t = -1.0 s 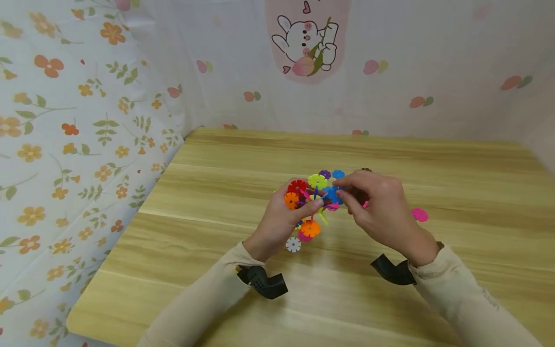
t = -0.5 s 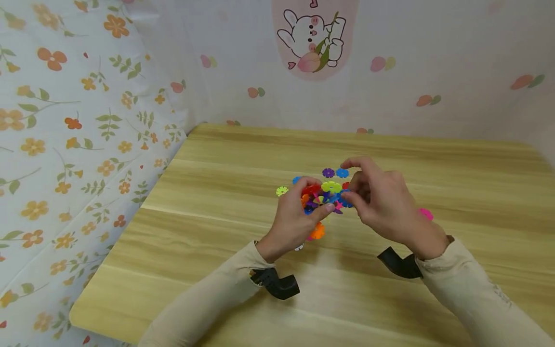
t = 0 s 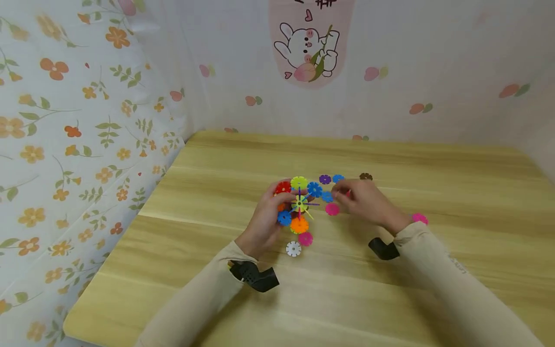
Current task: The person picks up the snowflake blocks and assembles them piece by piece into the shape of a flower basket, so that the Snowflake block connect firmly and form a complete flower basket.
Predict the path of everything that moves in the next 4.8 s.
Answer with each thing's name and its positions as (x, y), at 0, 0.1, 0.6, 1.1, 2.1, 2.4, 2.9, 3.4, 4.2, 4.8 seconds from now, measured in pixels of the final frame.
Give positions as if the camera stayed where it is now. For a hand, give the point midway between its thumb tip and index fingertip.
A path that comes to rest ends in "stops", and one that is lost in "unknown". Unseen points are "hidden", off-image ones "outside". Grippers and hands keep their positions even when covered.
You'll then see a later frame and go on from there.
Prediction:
multicolored snowflake block assembly: (298, 204) (299, 203) (306, 198) (314, 202) (298, 185) (309, 181) (306, 185) (306, 188) (311, 193) (315, 194)
blue snowflake block: (315, 189) (314, 185) (313, 178) (322, 182) (294, 163) (300, 163) (290, 171) (295, 171) (302, 175) hidden
pink snowflake block: (332, 208) (332, 208) (330, 202) (338, 193) (310, 169) (317, 163) (306, 165) (311, 169) (320, 177) (329, 181)
pink snowflake block: (305, 238) (305, 238) (305, 238) (305, 238) (305, 238) (312, 236) (323, 232) (332, 229) (337, 227) (347, 195)
left hand: (302, 187) (299, 188) (311, 191) (316, 190) (302, 179) (308, 173) (306, 177) (309, 183) (323, 187) (325, 187)

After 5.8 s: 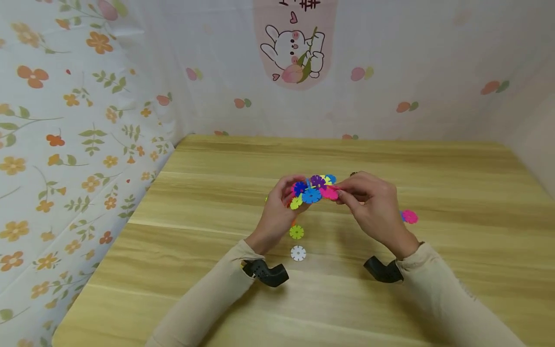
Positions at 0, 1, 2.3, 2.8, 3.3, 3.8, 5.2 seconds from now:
multicolored snowflake block assembly: (312, 191) (313, 205) (311, 205) (311, 198) (312, 197) (313, 199) (313, 211)
blue snowflake block: (311, 196) (317, 224) (317, 221) (323, 216) hidden hidden hidden
pink snowflake block: (358, 210) (358, 210) (348, 197) (341, 203) (343, 208) (338, 207) (342, 223)
left hand: (311, 192) (304, 189) (309, 193) (319, 193) (321, 194) (321, 196) (320, 211)
right hand: (339, 192) (342, 205) (352, 200) (345, 203) (348, 210) (345, 208) (351, 207)

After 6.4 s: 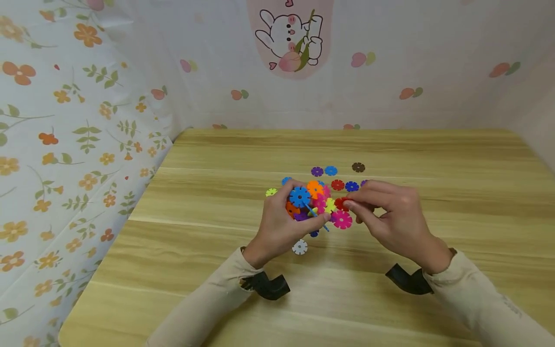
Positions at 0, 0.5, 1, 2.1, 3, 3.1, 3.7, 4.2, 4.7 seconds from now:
multicolored snowflake block assembly: (317, 205) (321, 208) (313, 209) (328, 214) (302, 216) (303, 216) (313, 222) (324, 234) (322, 236)
pink snowflake block: (342, 220) (346, 222) (333, 212) (346, 234) (314, 235) (314, 235) (319, 244) (330, 260) (325, 262)
red snowflake block: (342, 203) (340, 203) (329, 195) (352, 220) (322, 222) (322, 222) (328, 229) (346, 248) (342, 251)
pink snowflake block: (417, 207) (417, 207) (411, 204) (349, 204) (317, 208) (319, 208) (335, 226) (347, 225) (346, 228)
blue snowflake block: (393, 206) (393, 206) (393, 206) (393, 206) (393, 206) (391, 204) (376, 186) (333, 206) (332, 211)
left hand: (324, 206) (328, 204) (316, 199) (335, 208) (306, 201) (304, 197) (311, 199) (327, 209) (325, 208)
right hand: (346, 206) (344, 205) (416, 205) (362, 206) (383, 189) unknown

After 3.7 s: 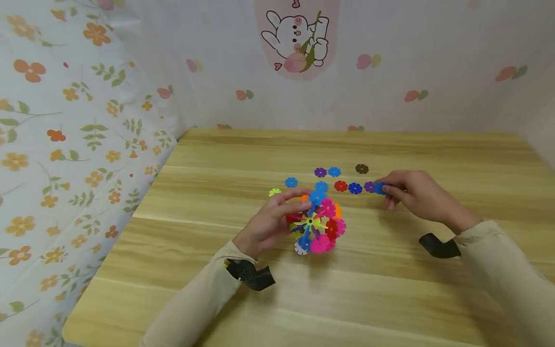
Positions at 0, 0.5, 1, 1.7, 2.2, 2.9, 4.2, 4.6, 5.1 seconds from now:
multicolored snowflake block assembly: (316, 223) (326, 235) (325, 236) (332, 235) (332, 231) (331, 215) (320, 211) (323, 207) (325, 209)
pink snowflake block: (322, 245) (332, 261) (327, 263) (335, 264) (336, 257) (330, 241) hidden hidden hidden
red snowflake block: (331, 230) (348, 249) (345, 252) (354, 255) (354, 247) (347, 233) hidden hidden hidden
pink snowflake block: (338, 227) (351, 226) (349, 230) (360, 232) (357, 226) (356, 216) hidden hidden hidden
blue snowflake block: (380, 188) (336, 208) (337, 211) (345, 212) (341, 206) (341, 198) (348, 219) (349, 213) (351, 215)
purple snowflake block: (369, 186) hidden hidden hidden hidden hidden (365, 179) (345, 195) (348, 194)
left hand: (315, 200) (330, 210) (328, 209) (337, 209) (336, 204) (330, 196) (327, 201) (329, 196) (331, 196)
right hand: (381, 193) (336, 207) (340, 212) (343, 212) (353, 213) (355, 201) (365, 183) (354, 201) (357, 180)

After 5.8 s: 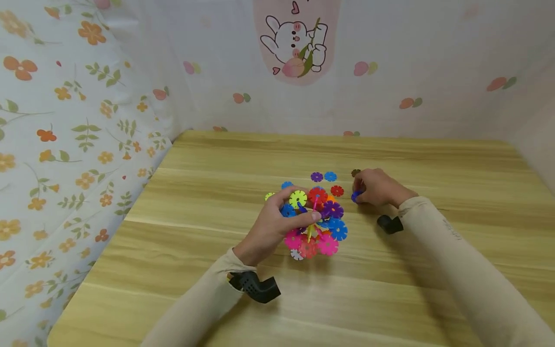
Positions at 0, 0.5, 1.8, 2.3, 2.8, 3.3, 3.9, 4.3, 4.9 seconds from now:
multicolored snowflake block assembly: (313, 223) (319, 234) (312, 220) (300, 222) (315, 226) (319, 233) (318, 228) (315, 228) (299, 216)
blue snowflake block: (337, 230) (342, 248) (333, 224) (319, 220) (334, 238) (329, 256) (326, 253) (323, 252) (304, 239)
purple snowflake block: (332, 211) (341, 228) (329, 207) (313, 206) (338, 221) (344, 244) (341, 239) (338, 239) (317, 228)
dark blue snowflake block: (356, 196) (334, 198) (315, 197) (299, 200) (331, 208) (345, 232) (346, 230) (343, 230) (320, 215)
brown snowflake block: (356, 173) hidden hidden (355, 174) (351, 180) (330, 203) (336, 212) (332, 212) (313, 199)
left hand: (320, 205) (327, 212) (311, 204) (300, 205) (302, 210) (320, 218) (322, 219) (320, 219) (300, 206)
right hand: (360, 196) (341, 201) unknown

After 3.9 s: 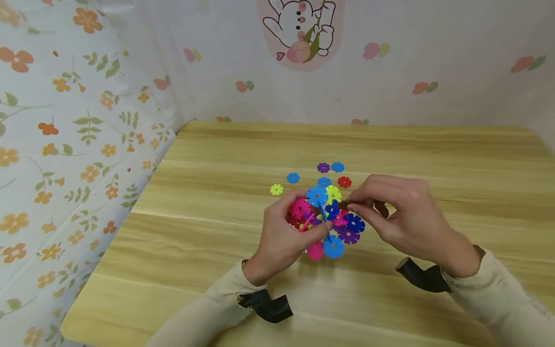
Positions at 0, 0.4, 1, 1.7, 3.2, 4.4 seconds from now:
multicolored snowflake block assembly: (324, 222) (322, 222) (305, 208) (319, 208) (324, 206) (325, 212)
blue snowflake block: (333, 248) (330, 246) (310, 232) (319, 231) (322, 227) (320, 235)
purple snowflake block: (349, 233) (345, 233) (323, 221) (334, 222) (337, 225) (337, 234)
dark blue snowflake block: (354, 224) (351, 224) (327, 207) (340, 211) (345, 214) (346, 222)
brown snowflake block: (343, 205) (339, 205) (319, 192) (335, 195) (344, 196) (345, 205)
red snowflake block: (344, 181) (344, 181) (344, 181) (352, 183) (335, 186) (330, 192)
left hand: (329, 212) (327, 212) (306, 199) (321, 201) (326, 192) (326, 197)
right hand: (351, 210) (348, 214) (350, 169) (355, 186) (341, 185) (334, 196)

